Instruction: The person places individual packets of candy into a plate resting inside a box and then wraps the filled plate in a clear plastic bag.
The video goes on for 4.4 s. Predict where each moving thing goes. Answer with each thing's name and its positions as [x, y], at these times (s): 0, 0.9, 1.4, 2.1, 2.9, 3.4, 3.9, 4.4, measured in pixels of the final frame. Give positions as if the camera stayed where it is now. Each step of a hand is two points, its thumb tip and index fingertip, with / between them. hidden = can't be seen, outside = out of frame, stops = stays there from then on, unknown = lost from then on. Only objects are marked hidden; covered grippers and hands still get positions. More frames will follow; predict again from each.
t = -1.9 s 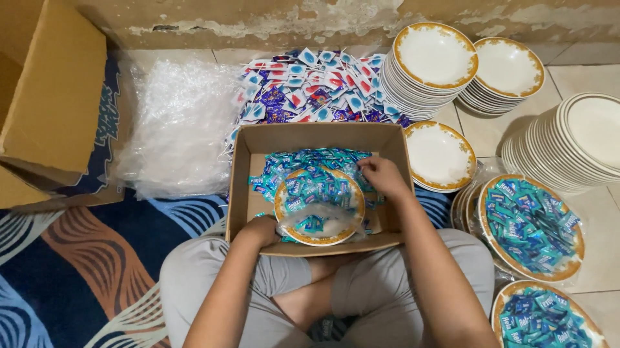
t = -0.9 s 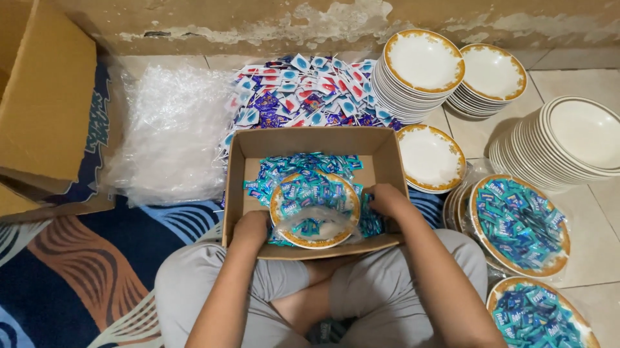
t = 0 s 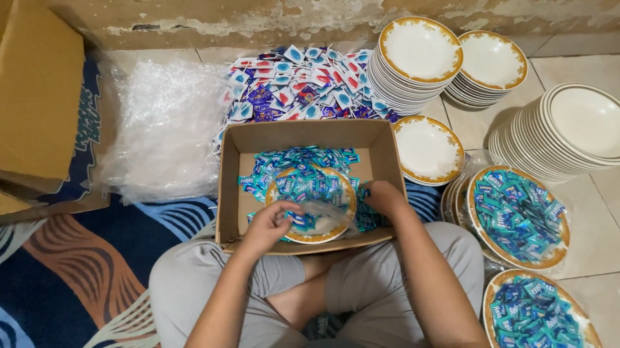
teal candy packet: [364, 192] [362, 193] [361, 190] [326, 207] hidden hidden hidden hidden
teal candy packet: hidden hidden hidden hidden [254, 204] [255, 201] [260, 198] [290, 204]
left hand: [291, 221]/[301, 206] [270, 239]/[270, 231] [254, 215]/[260, 202] [253, 214]/[262, 208] [249, 207]/[257, 201] [252, 206]/[259, 197] [267, 201]/[270, 191] [281, 208]/[289, 201]
right hand: [365, 200]/[365, 192] [365, 202]/[362, 192] [364, 197]/[362, 187] [332, 216]/[321, 202] [365, 196]/[358, 193] [364, 193]/[360, 189] [365, 198]/[358, 194] [364, 197]/[356, 193]

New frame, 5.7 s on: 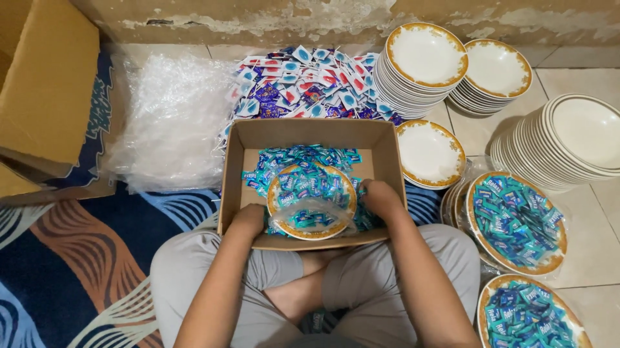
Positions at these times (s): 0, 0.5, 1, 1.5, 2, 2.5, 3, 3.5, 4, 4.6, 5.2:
teal candy packet: [361, 189] [334, 204] hidden hidden hidden hidden hidden hidden hidden hidden hidden
teal candy packet: hidden hidden hidden hidden hidden [275, 190] [307, 209] hidden hidden hidden hidden
left hand: [261, 218]/[261, 218] [262, 205]/[262, 199] [262, 208]/[263, 202] [264, 201]/[266, 199] [264, 205]/[269, 193] [278, 197]/[280, 183] [314, 220]/[318, 202] [275, 231]/[264, 216] [297, 236]/[290, 217] [261, 207]/[266, 204] [260, 196]/[262, 191]
right hand: [366, 196]/[363, 190] [340, 207]/[333, 200] [292, 231]/[294, 226] [335, 205]/[326, 201] [362, 224]/[357, 203] [364, 226]/[361, 207] [370, 221]/[368, 210] [371, 221]/[369, 211] [368, 215]/[369, 210] [367, 209]/[367, 207] [366, 191]/[354, 189]

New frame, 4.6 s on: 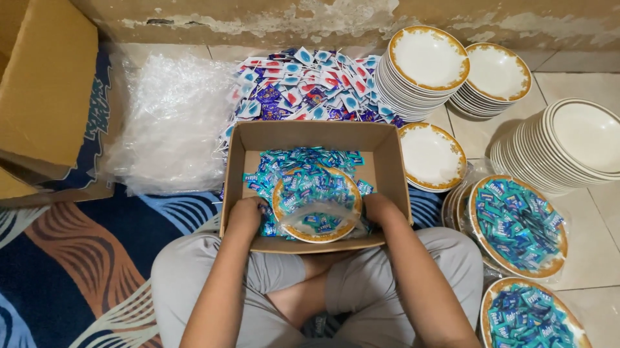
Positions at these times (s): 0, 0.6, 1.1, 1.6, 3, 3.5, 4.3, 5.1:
teal candy packet: hidden [359, 194] [342, 203] hidden hidden hidden hidden hidden
teal candy packet: [263, 208] [262, 196] [265, 197] [267, 197] [299, 206] hidden hidden hidden
left hand: [262, 210]/[267, 207] [262, 199]/[263, 194] [264, 198]/[265, 194] [265, 200]/[274, 192] [302, 207]/[309, 196] [271, 238]/[274, 228] [257, 203]/[259, 193] [258, 200]/[261, 188]
right hand: [368, 211]/[368, 209] [368, 194]/[356, 192] [357, 201]/[342, 199] [368, 226]/[366, 215] [369, 209]/[365, 210] [366, 211]/[363, 209] [339, 200]/[337, 192] [297, 241]/[304, 225]

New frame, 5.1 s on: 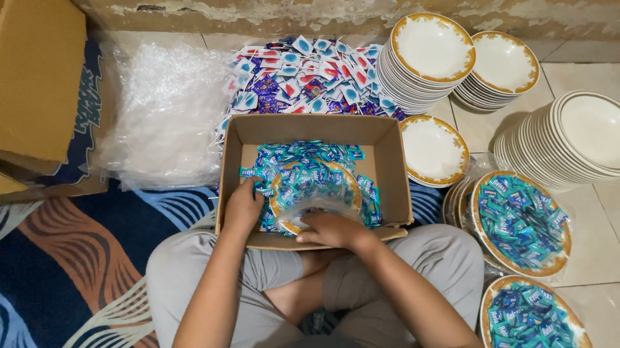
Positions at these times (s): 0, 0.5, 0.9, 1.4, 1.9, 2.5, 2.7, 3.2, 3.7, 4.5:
teal candy packet: [260, 187] [260, 186] [262, 187] [264, 187] [302, 212] hidden hidden hidden hidden hidden
teal candy packet: hidden hidden hidden hidden hidden hidden hidden [369, 190] [353, 193] hidden
left hand: [258, 195]/[261, 182] [258, 193]/[262, 183] [260, 195]/[266, 184] [262, 194]/[269, 182] [303, 217]/[313, 212] [267, 223]/[270, 203] [272, 229]/[271, 221] [258, 203]/[260, 203] [259, 199]/[258, 193] [258, 205]/[260, 195]
right hand: [297, 238]/[304, 221] [370, 204]/[368, 193] [374, 225]/[370, 211] [372, 209]/[368, 202] [375, 209]/[369, 203] [371, 209]/[367, 198] [373, 209]/[368, 199] [371, 196]/[371, 189] [353, 201]/[347, 190] [366, 202]/[359, 189]

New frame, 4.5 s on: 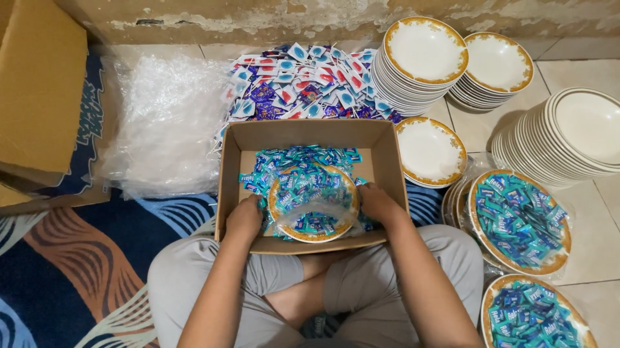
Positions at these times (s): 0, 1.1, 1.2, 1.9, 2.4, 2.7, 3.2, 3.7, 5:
left hand: [257, 210]/[259, 199] [256, 209]/[257, 198] [259, 208]/[259, 197] [282, 172]/[288, 165] [286, 162]/[291, 158] [282, 165]/[280, 159] [287, 169]/[289, 161] [253, 178]/[256, 180] [263, 188]/[263, 176]
right hand: [364, 203]/[358, 190] [371, 199]/[366, 202] [370, 201]/[362, 202] [368, 201]/[361, 199] [370, 195]/[360, 195] [369, 189]/[360, 190] [370, 191]/[362, 186] [348, 203]/[338, 191] [367, 195]/[368, 192]

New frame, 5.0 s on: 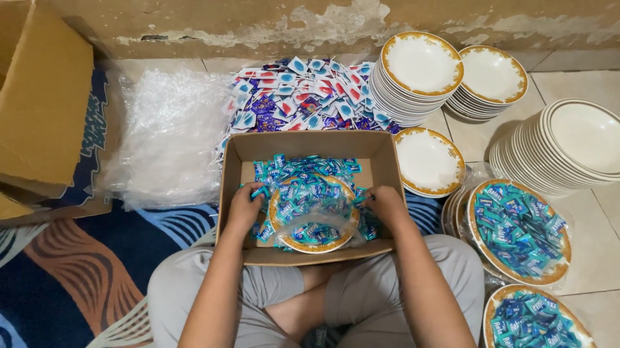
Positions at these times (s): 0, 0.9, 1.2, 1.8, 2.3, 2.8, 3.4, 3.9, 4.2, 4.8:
teal candy packet: [259, 192] [286, 186] hidden hidden hidden hidden hidden hidden hidden hidden
teal candy packet: [364, 197] hidden hidden [362, 191] [336, 214] hidden hidden hidden hidden hidden
teal candy packet: hidden hidden hidden [252, 185] [253, 188] [253, 189] [256, 189] [258, 190] [273, 191] [295, 191]
left hand: [263, 197]/[263, 186] [284, 190]/[293, 182] [269, 192]/[267, 176] [261, 199]/[252, 178] [262, 193]/[255, 185] [261, 195]/[256, 186] [259, 193]/[258, 187] [263, 195]/[262, 186] [278, 200]/[279, 188] [295, 194]/[303, 184]
right hand: [366, 204]/[367, 201] [374, 201]/[373, 198] [366, 196]/[367, 200] [365, 195]/[364, 190] [332, 222]/[328, 214] [308, 244]/[315, 231] [361, 222]/[360, 205] [369, 206]/[366, 201] [368, 203]/[369, 197] [367, 197]/[369, 194]

